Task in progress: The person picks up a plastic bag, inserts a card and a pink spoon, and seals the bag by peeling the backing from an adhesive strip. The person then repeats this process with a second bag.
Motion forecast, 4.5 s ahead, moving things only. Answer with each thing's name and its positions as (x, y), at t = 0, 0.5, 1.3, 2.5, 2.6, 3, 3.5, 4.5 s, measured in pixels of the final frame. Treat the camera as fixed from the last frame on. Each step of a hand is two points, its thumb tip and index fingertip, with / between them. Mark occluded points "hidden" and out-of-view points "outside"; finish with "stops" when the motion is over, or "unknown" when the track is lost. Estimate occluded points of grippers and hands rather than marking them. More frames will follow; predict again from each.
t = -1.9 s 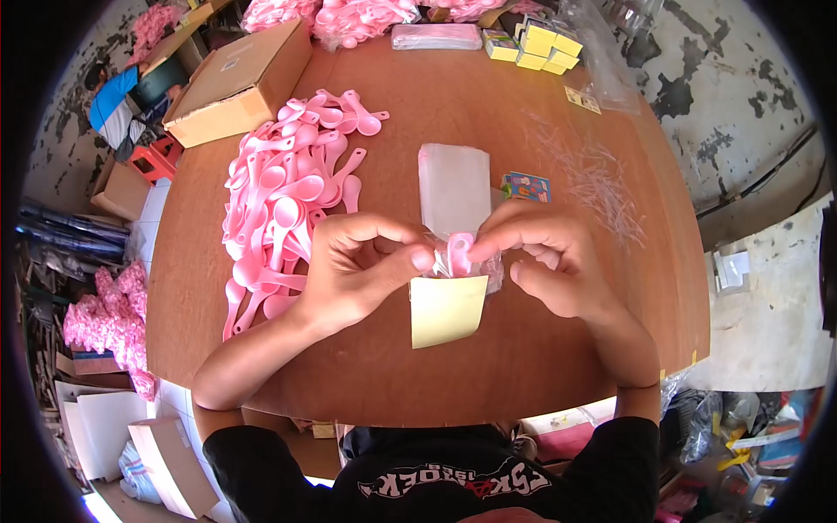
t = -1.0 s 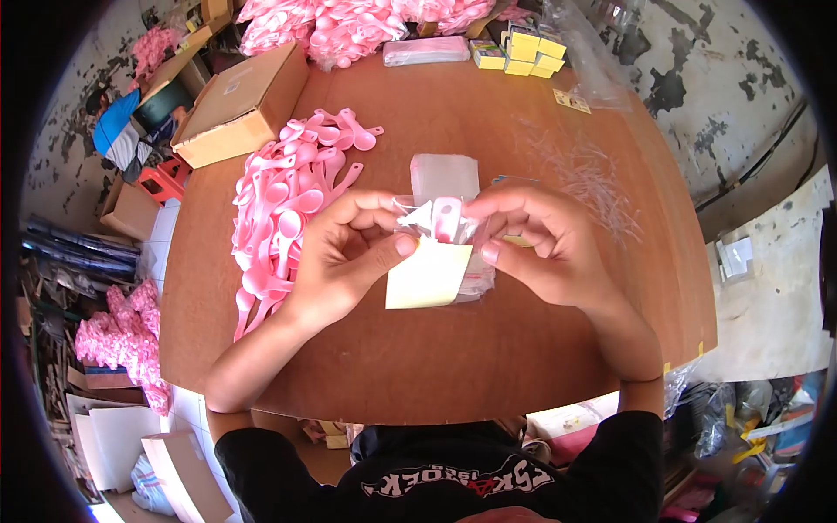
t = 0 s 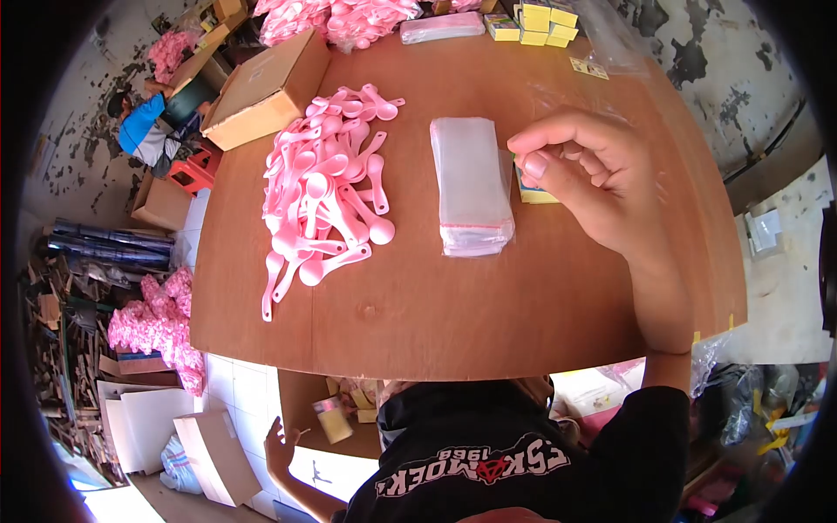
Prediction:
clear self-seal plastic bag: (471, 177) (471, 177) (471, 177) (471, 177) (460, 141) (463, 191) (455, 234) (457, 235)
stack of blue printed cards: (532, 182) (532, 182) (532, 182) (532, 182) (532, 182) (532, 182) (532, 182) (523, 157)
left hand: (287, 427)/(274, 413) (345, 354)/(355, 347) (446, 257)/(446, 193) (439, 214)/(444, 153) (434, 201)/(426, 141) (434, 195)/(460, 195) (456, 230)/(468, 216) (458, 226)/(470, 218)
right hand: (528, 158)/(518, 144) (511, 249)/(508, 242) (509, 252)/(511, 198) (471, 203)/(465, 168) (473, 192)/(472, 177) (481, 210)/(472, 197) (559, 193)/(552, 142) (532, 160)/(497, 90)

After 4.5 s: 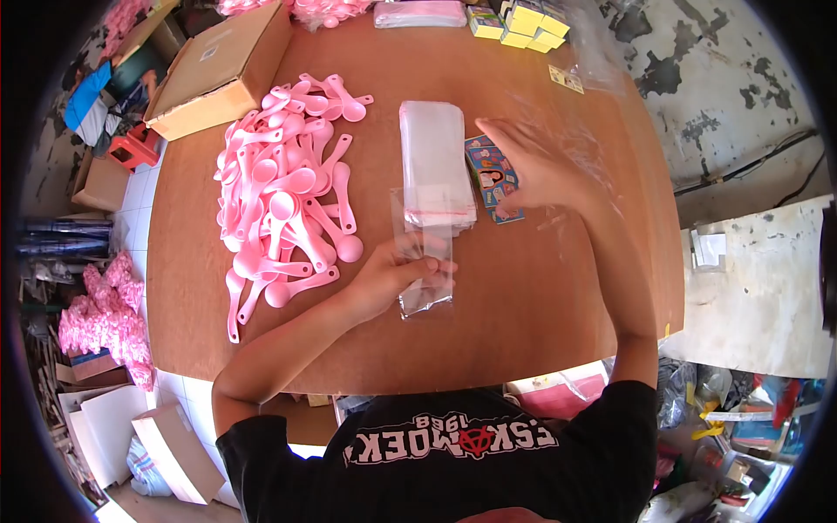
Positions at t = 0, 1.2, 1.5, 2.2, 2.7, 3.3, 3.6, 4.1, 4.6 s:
clear self-seal plastic bag: (422, 252) (475, 174) stops
stack of blue printed cards: (494, 178) (505, 197) (509, 210) (506, 202) (506, 187) (505, 189) (507, 187) (511, 187) (546, 239)
left hand: (433, 258)/(443, 247) (490, 281)/(505, 264) (494, 299)/(509, 273) (512, 299)/(518, 256) (527, 278)/(522, 230) (526, 278)/(521, 233) (528, 277)/(525, 231) (526, 279)/(523, 232) (559, 255)/(520, 181)
right hand: (507, 190)/(486, 116) (514, 207)/(484, 159) (525, 234)/(500, 181) (521, 221)/(490, 165) (515, 197)/(488, 151) (517, 202)/(500, 154) (513, 196)/(495, 150) (515, 203)/(505, 168) (554, 257)/(536, 205)

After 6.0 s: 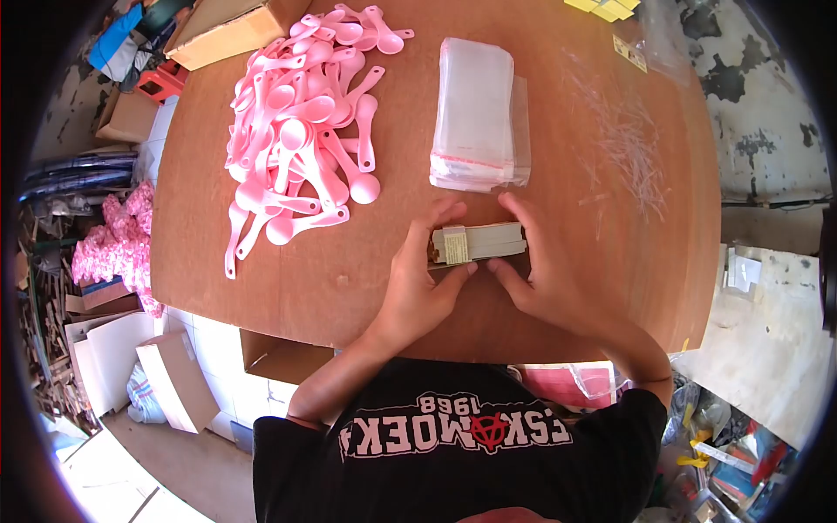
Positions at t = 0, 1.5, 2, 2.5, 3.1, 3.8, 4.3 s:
clear self-seal plastic bag: (519, 131) (519, 131) (519, 131) (519, 131) (519, 131) (475, 211) (460, 198)
stack of blue printed cards: (477, 243) (449, 248) (468, 238) (563, 128) (548, 126) stops
left hand: (468, 264)/(452, 196) (451, 262)/(436, 194) (449, 270)/(424, 196) (435, 268)/(418, 208) (436, 273)/(424, 223) (487, 199)/(514, 208) (470, 213)/(497, 194)
right hand: (498, 261)/(504, 201) (474, 256)/(478, 237) (489, 251)/(489, 218) (577, 108)/(572, 117) (567, 100)/(576, 102) (510, 222)/(515, 229) (558, 134)/(576, 130)

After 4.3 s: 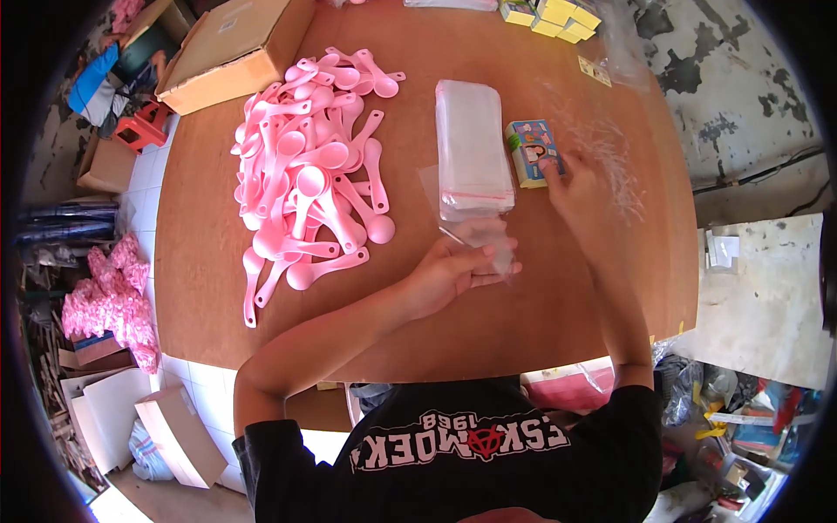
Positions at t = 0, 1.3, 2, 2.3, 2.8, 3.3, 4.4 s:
clear self-seal plastic bag: (468, 229) (465, 222) (472, 233) (478, 241) (485, 252) (476, 263) (474, 259)
blue printed card with yellow back: (536, 149) (525, 296) (488, 273) (490, 260) (482, 246) (486, 272) (460, 237)
left hand: (486, 241)/(504, 222) (482, 241)/(475, 208) (492, 256)/(491, 230) (494, 256)/(500, 249) (498, 268)/(504, 263) (481, 242)/(499, 237) (480, 246)/(499, 237)
right hand: (547, 161)/(561, 155) (543, 302)/(532, 300) (511, 280)/(506, 274) (502, 285)/(499, 276) (500, 282)/(499, 272) (506, 283)/(504, 273) (500, 282)/(511, 271)

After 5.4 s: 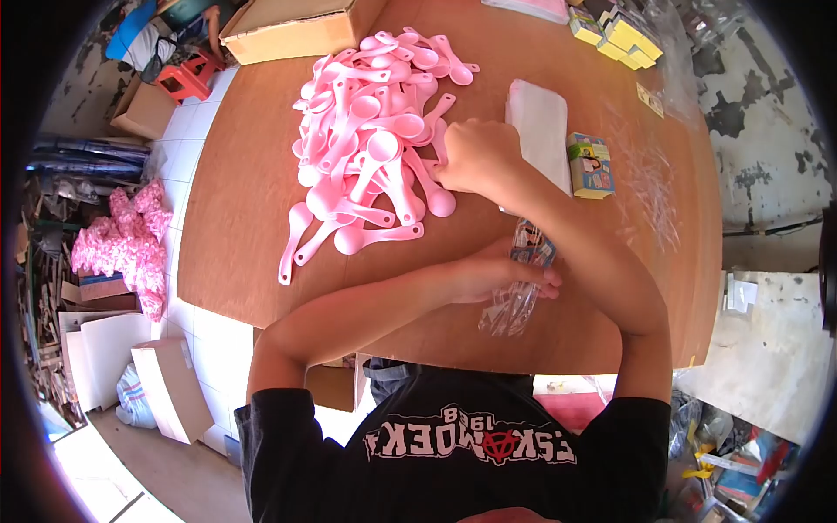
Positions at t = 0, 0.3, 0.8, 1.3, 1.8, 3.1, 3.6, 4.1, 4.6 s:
clear self-seal plastic bag: (519, 277) (522, 272) (497, 205) (486, 201) (501, 227) (534, 281) (528, 290) (534, 295) (540, 303)
blue printed card with yellow back: (532, 245) (537, 237) (488, 161) (470, 162) (489, 185) (518, 312) (509, 321) (510, 323) (517, 332)
pink plastic spoon: (441, 146) (465, 136) (613, 217) (529, 302) (520, 252) (537, 280) (531, 279) (536, 286) (541, 288)
left hand: (550, 273)/(558, 257) (552, 271)/(561, 253) (496, 144)/(529, 162) (461, 132)/(498, 157) (484, 163)/(525, 185) (552, 248)/(563, 226) (542, 282)/(549, 254) (544, 278)/(566, 248) (545, 281)/(567, 239)
right hand: (439, 164)/(460, 154) (475, 139)/(488, 140) (631, 249)/(636, 227) (552, 330)/(547, 326) (544, 284)/(540, 277) (573, 227)/(571, 217) (564, 257)/(573, 249) (571, 241)/(579, 235) (576, 271)/(582, 260)

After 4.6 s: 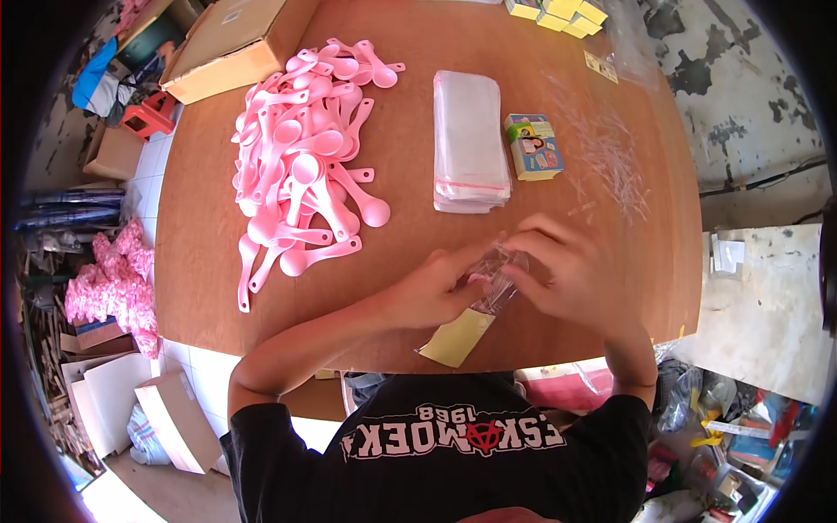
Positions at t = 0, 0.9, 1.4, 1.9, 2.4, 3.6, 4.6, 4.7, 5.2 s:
clear self-seal plastic bag: (479, 303) (476, 301) (493, 285) (490, 258) (485, 255) (479, 265) (475, 266) (474, 265) (473, 257)
blue printed card with yellow back: (458, 336) (454, 333) (471, 321) (476, 292) (473, 288) (477, 282) (472, 282) (471, 280) (470, 273)
pink plastic spoon: (476, 288) (476, 288) (484, 276) (480, 253) (477, 246) (469, 243) (466, 243) (465, 242) (466, 234)
thin adhesive backing strip: (504, 245) (514, 248) (608, 183) (596, 176) hidden hidden hidden hidden hidden
left hand: (486, 278)/(504, 230) (483, 288)/(509, 238) (487, 262)/(494, 217) (479, 246)/(484, 211) (475, 244)/(481, 214) (458, 220)/(472, 217) (448, 224)/(463, 222) (452, 225)/(465, 224) (465, 241)/(468, 216)
right hand: (511, 265)/(516, 252) (529, 252)/(532, 243) (626, 181)/(623, 179) (631, 179)/(614, 179) (633, 148)/(632, 140) (513, 227)/(504, 219) (519, 241)/(501, 235) (519, 241)/(500, 235) (499, 240)/(503, 228)

